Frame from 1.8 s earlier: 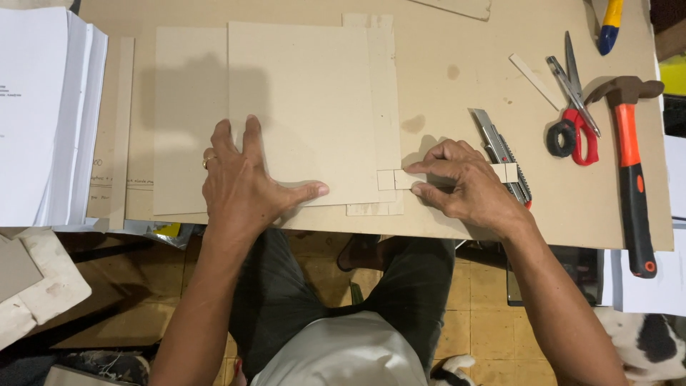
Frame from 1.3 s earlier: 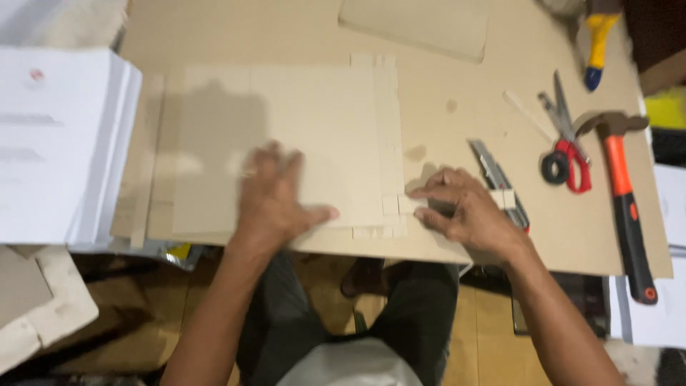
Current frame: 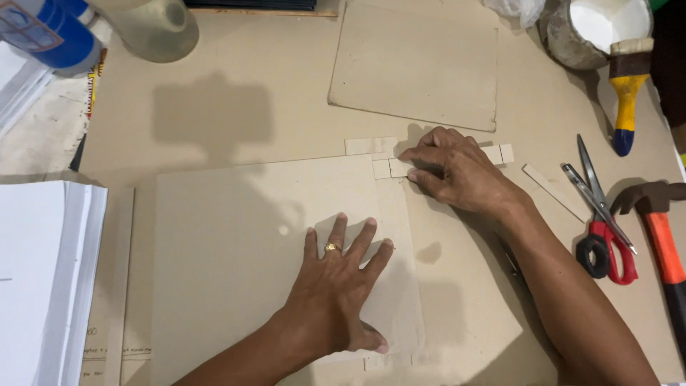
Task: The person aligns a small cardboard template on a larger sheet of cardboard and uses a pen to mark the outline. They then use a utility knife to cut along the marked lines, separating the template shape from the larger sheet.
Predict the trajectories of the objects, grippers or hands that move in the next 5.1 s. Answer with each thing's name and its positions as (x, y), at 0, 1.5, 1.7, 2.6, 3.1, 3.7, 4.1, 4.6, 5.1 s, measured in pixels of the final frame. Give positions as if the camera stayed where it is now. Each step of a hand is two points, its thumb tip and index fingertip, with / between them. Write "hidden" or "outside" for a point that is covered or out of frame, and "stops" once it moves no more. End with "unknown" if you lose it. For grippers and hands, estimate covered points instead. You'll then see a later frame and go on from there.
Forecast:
small marked cardboard template strip: (443, 161) (394, 160) (395, 160) (445, 163) (444, 164) (445, 165) (445, 165) (421, 148) (396, 159)
right hand: (411, 177)/(400, 158) (392, 170)/(366, 156) (394, 172)/(369, 158) (407, 183)/(393, 163) (406, 184)/(392, 164) (405, 184)/(392, 166) (405, 185)/(392, 165) (398, 167)/(389, 131) (381, 168)/(368, 158)

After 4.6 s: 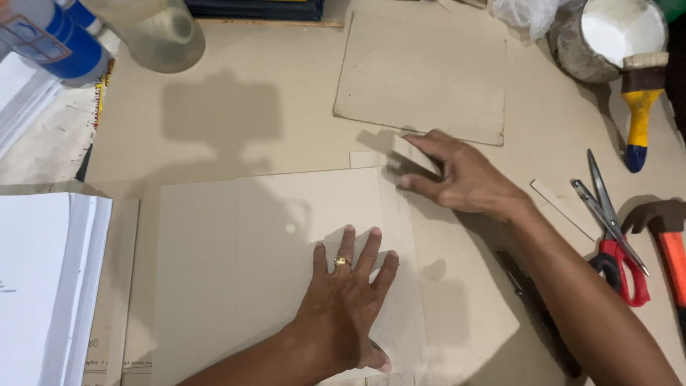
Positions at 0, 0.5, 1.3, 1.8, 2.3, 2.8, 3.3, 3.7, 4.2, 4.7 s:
small marked cardboard template strip: (427, 162) (402, 172) (433, 188) (463, 190) (453, 184) (452, 184) (452, 185) (452, 185) (452, 184) (481, 218)
right hand: (403, 182)/(395, 144) (386, 181)/(373, 171) (418, 183)/(406, 172) (422, 204)/(410, 176) (409, 202)/(397, 183) (410, 201)/(398, 184) (410, 202)/(397, 185) (409, 202)/(398, 184) (409, 202)/(397, 183) (440, 242)/(424, 214)

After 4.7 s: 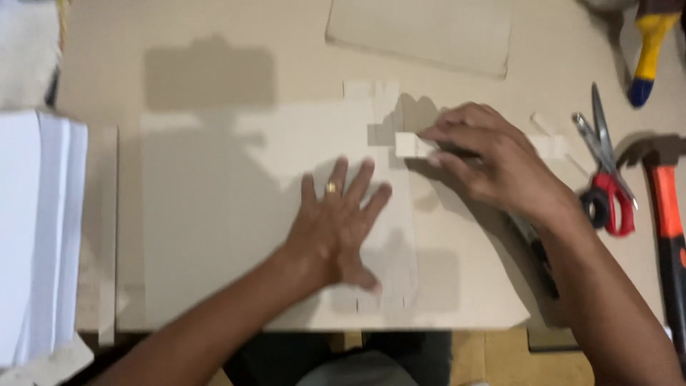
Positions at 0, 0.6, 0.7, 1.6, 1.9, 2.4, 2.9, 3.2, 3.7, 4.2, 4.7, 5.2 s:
small marked cardboard template strip: (477, 146) (475, 272) (470, 269) (469, 267) (468, 265) (549, 189) (550, 164) stops
utility knife: (530, 241) (530, 241) (530, 241) (530, 241) (530, 241) (530, 241) (529, 239) (476, 246) (391, 147) (381, 139) (376, 147) (386, 237)
left hand: (375, 294)/(385, 187) (384, 291)/(385, 196) (386, 288)/(384, 195) (387, 290)/(385, 197) (387, 288)/(385, 196) (377, 280)/(382, 191) (366, 255)/(361, 158) (371, 258)/(361, 158) (367, 260)/(360, 149) (364, 261)/(359, 145) (361, 264)/(358, 145) (356, 259)/(358, 145)
right hand: (434, 170)/(419, 141) (429, 296)/(422, 275) (422, 294)/(415, 277) (422, 290)/(416, 275) (421, 289)/(414, 274) (503, 199)/(505, 174) (515, 257)/(543, 225) (475, 266)/(480, 225) (390, 165)/(398, 125) (380, 156)/(390, 123) (378, 165)/(386, 130) (385, 264)/(394, 219)

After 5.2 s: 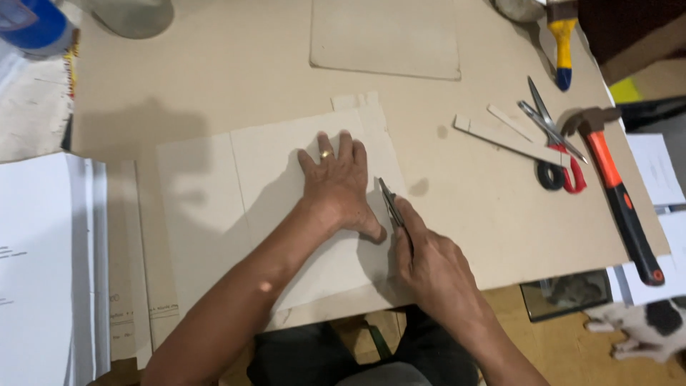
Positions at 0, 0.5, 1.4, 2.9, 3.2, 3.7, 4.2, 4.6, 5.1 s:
utility knife: (396, 214) (422, 300) (404, 174) (412, 260) (429, 316) (463, 282) (379, 149) (371, 147) (401, 223)
left hand: (372, 241)/(356, 146) (377, 243)/(356, 144) (384, 247)/(358, 143) stops
right hand: (400, 235)/(399, 200) (425, 339)/(427, 288) (408, 200)/(409, 164) (415, 277)/(411, 241) (432, 349)/(433, 301) (463, 306)/(464, 261) (386, 164)/(385, 134) (376, 159)/(377, 130) (402, 227)/(393, 207)

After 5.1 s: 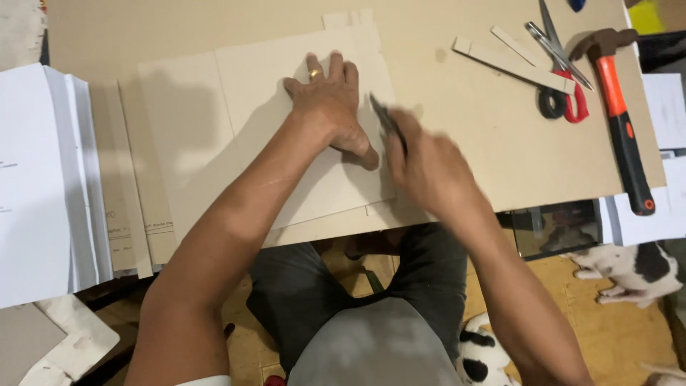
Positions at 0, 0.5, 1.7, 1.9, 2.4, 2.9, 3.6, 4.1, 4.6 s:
utility knife: (389, 124) (420, 232) (370, 58) (392, 133) (473, 174) (420, 141) (490, 202) (480, 120) (504, 117)
long plain cardboard strip: hidden hidden hidden hidden (382, 121) (382, 121) (422, 167) (385, 228) (387, 212)
left hand: (372, 169)/(348, 65) (372, 170)/(349, 65) (372, 170)/(349, 65) (370, 168)/(348, 64) (375, 169)/(349, 63) (374, 169)/(348, 65) (447, 235)/(434, 185) (386, 233)/(390, 213) (377, 258)/(382, 247)
right hand: (392, 137)/(385, 121) (430, 270)/(431, 226) (376, 71)/(372, 48) (398, 150)/(394, 131) (459, 212)/(474, 171) (395, 172)/(409, 162) (452, 222)/(463, 218) (476, 144)/(499, 120) (375, 240)/(374, 239)

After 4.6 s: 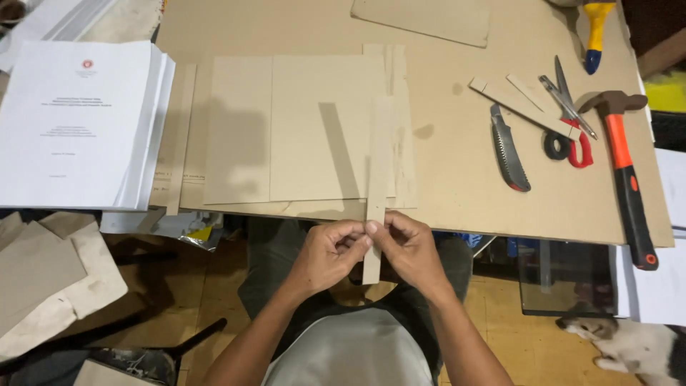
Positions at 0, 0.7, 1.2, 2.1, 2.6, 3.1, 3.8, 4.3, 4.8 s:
clear ballpoint pen: (568, 107) (568, 107) (561, 97) (373, 148) (367, 146) (365, 141) (523, 194) (519, 192) (523, 189)
long plain cardboard strip: (378, 191) (377, 227) (328, 152) (327, 161) (326, 159) (325, 161) (308, 131) (282, 23) outside
left hand: (367, 243)/(374, 236) (357, 267)/(359, 270) (295, 203)/(298, 175) (306, 214)/(312, 192) (305, 213)/(311, 191) (305, 211)/(311, 191) (281, 175)/(287, 158) (265, 48)/(255, 23) (288, 7)/outside
right hand: (368, 226)/(367, 226) (408, 216)/(397, 216) (579, 117)/(577, 108) (342, 165)/(338, 159) (338, 160)/(334, 160) (337, 159)/(334, 161) (486, 187)/(479, 189) (483, 186)/(476, 187) (499, 183)/(486, 185)

